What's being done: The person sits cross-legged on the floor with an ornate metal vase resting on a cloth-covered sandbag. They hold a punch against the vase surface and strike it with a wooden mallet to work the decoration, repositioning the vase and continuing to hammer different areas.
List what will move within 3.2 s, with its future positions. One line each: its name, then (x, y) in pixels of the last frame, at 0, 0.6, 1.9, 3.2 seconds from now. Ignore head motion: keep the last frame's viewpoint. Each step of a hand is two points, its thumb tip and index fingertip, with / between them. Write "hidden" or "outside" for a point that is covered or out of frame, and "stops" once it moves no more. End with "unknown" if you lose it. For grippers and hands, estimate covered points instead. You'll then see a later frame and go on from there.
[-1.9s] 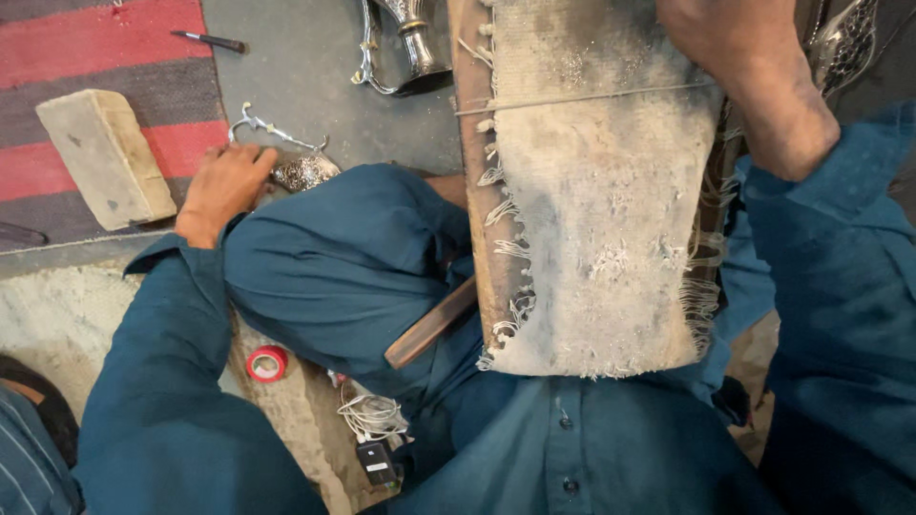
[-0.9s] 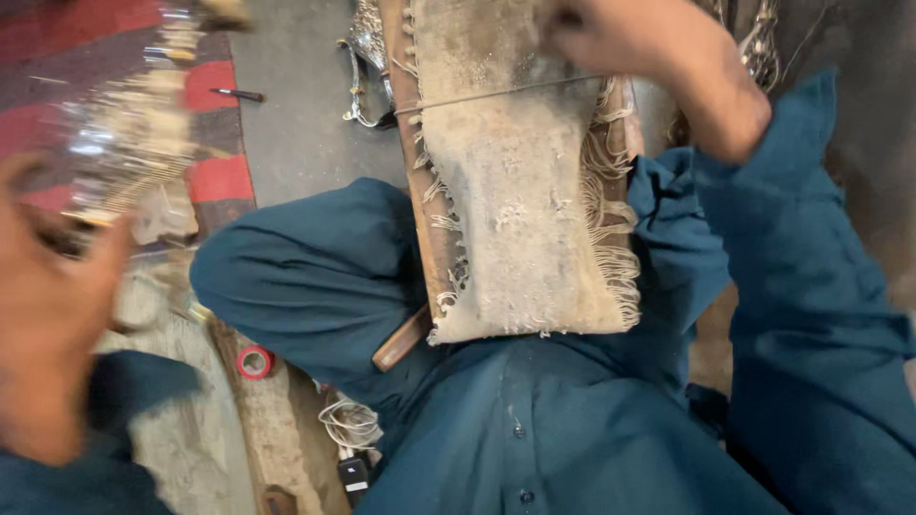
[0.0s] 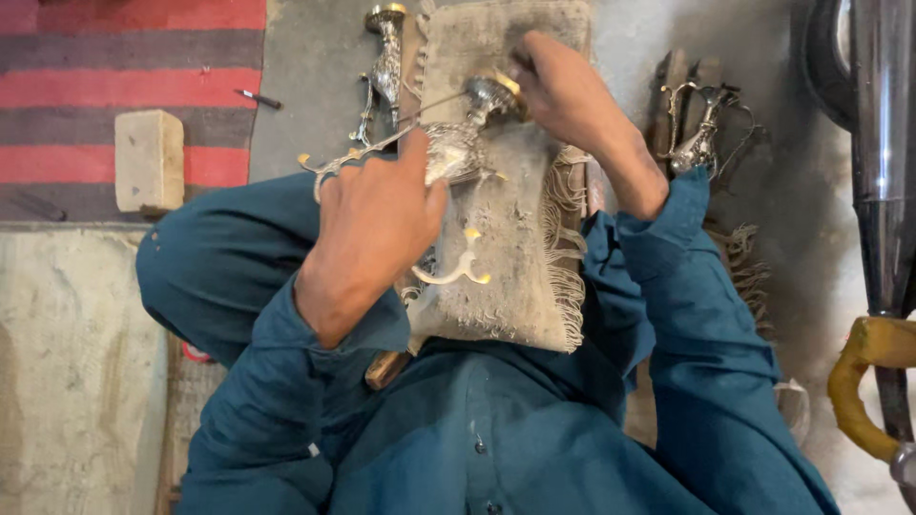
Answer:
ornate two-handled metal vase: (448, 149) (440, 161) (481, 50) (497, 96)
thin holding cord: (437, 102) (437, 102) hidden (475, 148)
left hand: (442, 191)/(411, 165) (422, 221)/(406, 173) (446, 122)/(439, 62) (444, 118)/(439, 119)
right hand: (520, 66)/(532, 57) (522, 80)/(533, 70) (520, 270)/(527, 258) (569, 141)/(569, 135)

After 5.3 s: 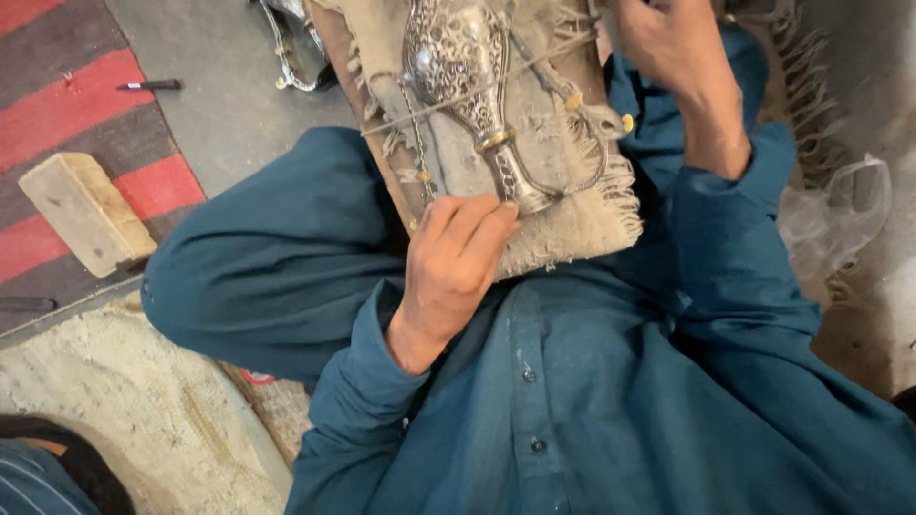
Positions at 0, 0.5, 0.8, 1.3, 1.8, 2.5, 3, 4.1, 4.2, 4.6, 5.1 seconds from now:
ornate two-handled metal vase: (458, 60) (455, 57) (455, 58) (444, 61) (433, 64) (481, 91) (490, 98) (444, 10) (440, 2) outside outside
wooden mallet stick: (430, 328) (430, 328) (430, 328) (430, 328) (430, 328) (430, 328) (430, 328) (430, 328) (430, 328) (430, 328) (373, 289)
thin holding cord: (479, 89) (478, 84) (427, 35) stops
left hand: (507, 231)/(515, 203) (519, 228)/(513, 205) (517, 230)/(511, 207) (485, 240)/(491, 201) (476, 244)/(500, 201) (380, 131)/(379, 103) (482, 34)/(441, 18) unknown
right hand: outside (549, 29)/(548, 13) (520, 35)/(521, 16) (690, 30)/(697, 7) (554, 67)/(585, 75) (551, 126)/(585, 136) (565, 263)/(600, 213) (609, 156)/(634, 94) (639, 111)/(647, 79) (605, 53)/(619, 34) outside

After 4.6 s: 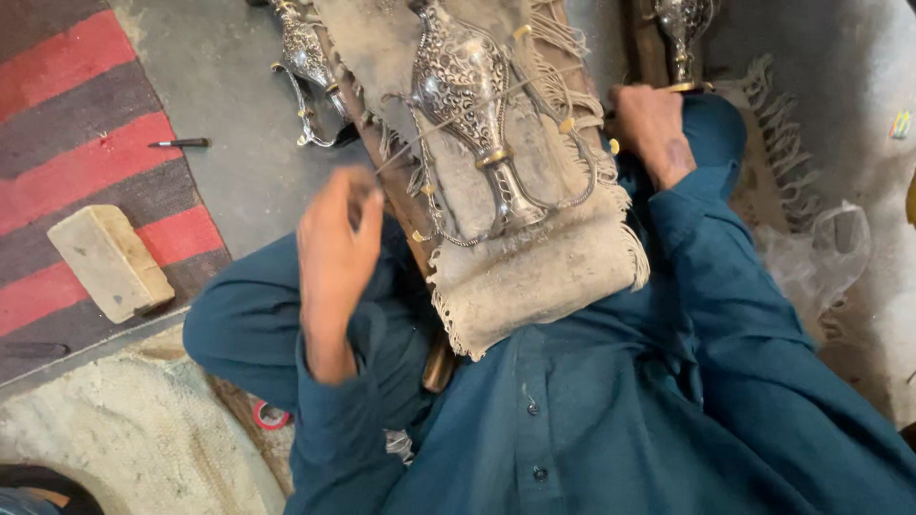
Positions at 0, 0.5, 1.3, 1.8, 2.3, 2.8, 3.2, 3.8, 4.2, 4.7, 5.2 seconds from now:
wooden mallet stick: (438, 366) (393, 336) (270, 252) (361, 139) (362, 117) (346, 102) (352, 98) (365, 99) (370, 101) (341, 80) (380, 110)
left hand: (376, 199)/(368, 196) (448, 320)/(436, 301) (384, 248)/(345, 210) (349, 223)/(331, 148) (338, 174)/(332, 75) (333, 173)/(323, 85) (330, 163)/(330, 83) (332, 155)/(326, 66) (331, 150)/(331, 66) (330, 151)/(326, 68) (332, 154)/(341, 71)
right hand: (601, 117)/(612, 100) (636, 78)/(626, 59) (492, 151)/(479, 109) (492, 155)/(491, 102) (488, 156)/(491, 108) (487, 153)/(490, 104) (490, 154)/(493, 106) (492, 157)/(497, 118) (491, 157)/(483, 110) (491, 154)/(484, 112) (492, 159)/(479, 118)

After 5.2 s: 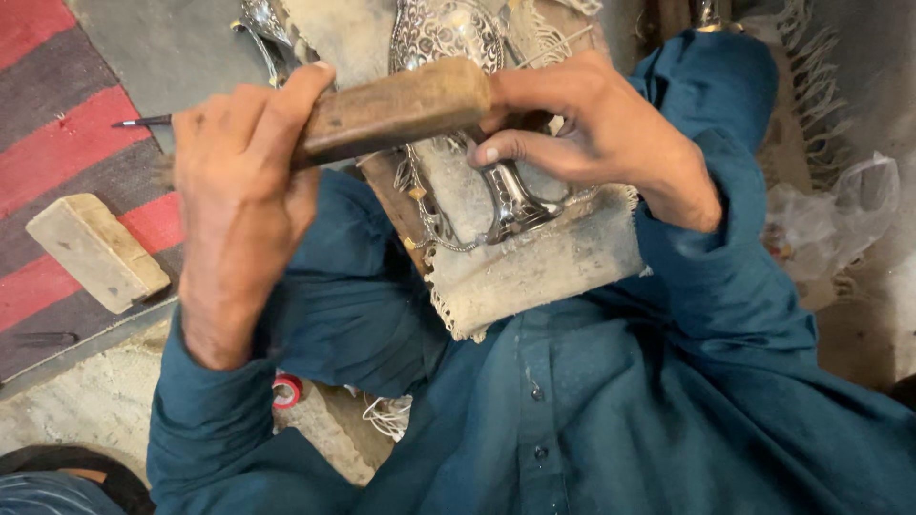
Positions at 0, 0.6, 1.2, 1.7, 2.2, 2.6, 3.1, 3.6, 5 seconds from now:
wooden mallet stick: (351, 122) (150, 270) (306, 232) (337, 234) (351, 208) (374, 200) (329, 206) (373, 203) (319, 201)
metal punch: (475, 136) (558, 96) (446, 166) (440, 169) (441, 170) (439, 171) (437, 172) (440, 170) (432, 167)
left hand: (304, 160)/(299, 72) (319, 240)/(229, 205) (389, 280)/(330, 230) (401, 276)/(365, 255) (386, 265)/(331, 220) (382, 261)/(327, 212) (368, 255)/(321, 206) (361, 249)/(314, 205) (364, 249)/(309, 201)
right hand: (486, 159)/(469, 112) (536, 127)/(550, 77) (472, 192)/(436, 151) (469, 192)/(427, 152) (472, 200)/(433, 156) (469, 200)/(437, 161) (466, 199)/(433, 164) (464, 193)/(425, 150) (460, 195)/(426, 157)

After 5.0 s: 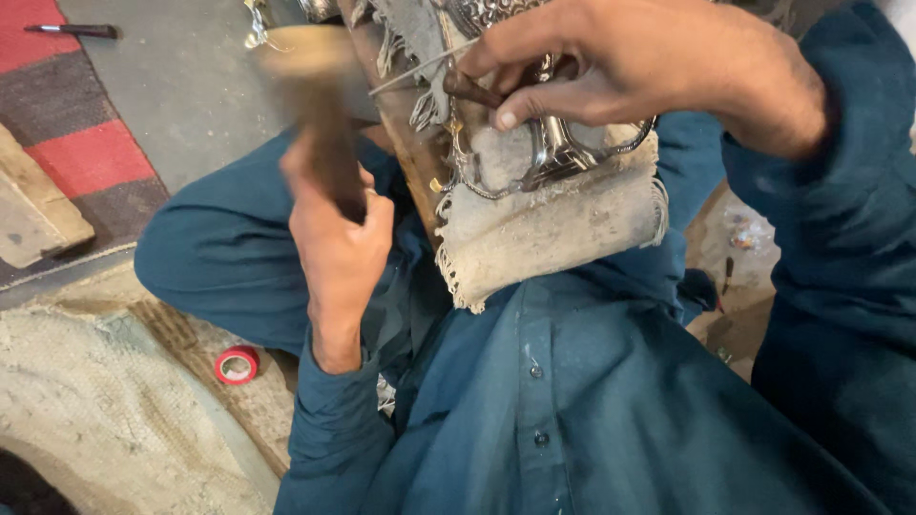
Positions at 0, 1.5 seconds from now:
wooden mallet stick: (323, 126) (288, 140)
left hand: (367, 193)/(316, 122) (352, 189)/(319, 162)
right hand: (504, 127)/(468, 80) (506, 115)/(468, 59)

